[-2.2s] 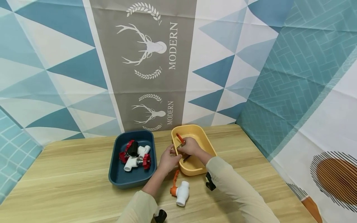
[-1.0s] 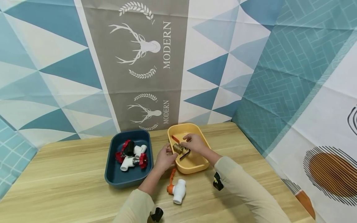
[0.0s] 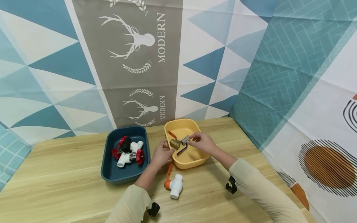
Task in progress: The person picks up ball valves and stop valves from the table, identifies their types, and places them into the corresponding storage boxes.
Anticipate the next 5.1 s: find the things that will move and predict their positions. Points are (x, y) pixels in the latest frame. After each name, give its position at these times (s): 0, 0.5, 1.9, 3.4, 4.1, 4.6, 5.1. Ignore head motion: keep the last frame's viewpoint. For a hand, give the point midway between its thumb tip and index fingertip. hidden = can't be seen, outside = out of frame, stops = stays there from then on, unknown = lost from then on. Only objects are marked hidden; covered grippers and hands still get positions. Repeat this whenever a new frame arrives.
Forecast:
right hand: (186, 142) (187, 145) (182, 156) (173, 175) (170, 184) (168, 188) (168, 191)

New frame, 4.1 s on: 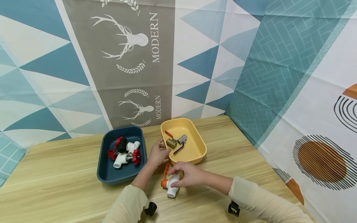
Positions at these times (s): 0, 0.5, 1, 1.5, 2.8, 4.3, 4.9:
white plastic ball valve with orange handle: (172, 185) (172, 184) (172, 185) (172, 185) (171, 187) (172, 185) (177, 171)
right hand: (167, 183) (164, 187) (164, 191) (164, 192) (162, 193) (164, 191) (169, 176)

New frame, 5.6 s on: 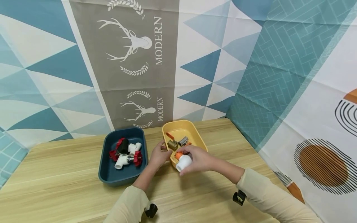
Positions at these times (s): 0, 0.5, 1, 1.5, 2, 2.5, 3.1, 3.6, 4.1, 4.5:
white plastic ball valve with orange handle: (183, 161) (184, 158) (185, 155) stops
right hand: (175, 165) (176, 161) (177, 158) stops

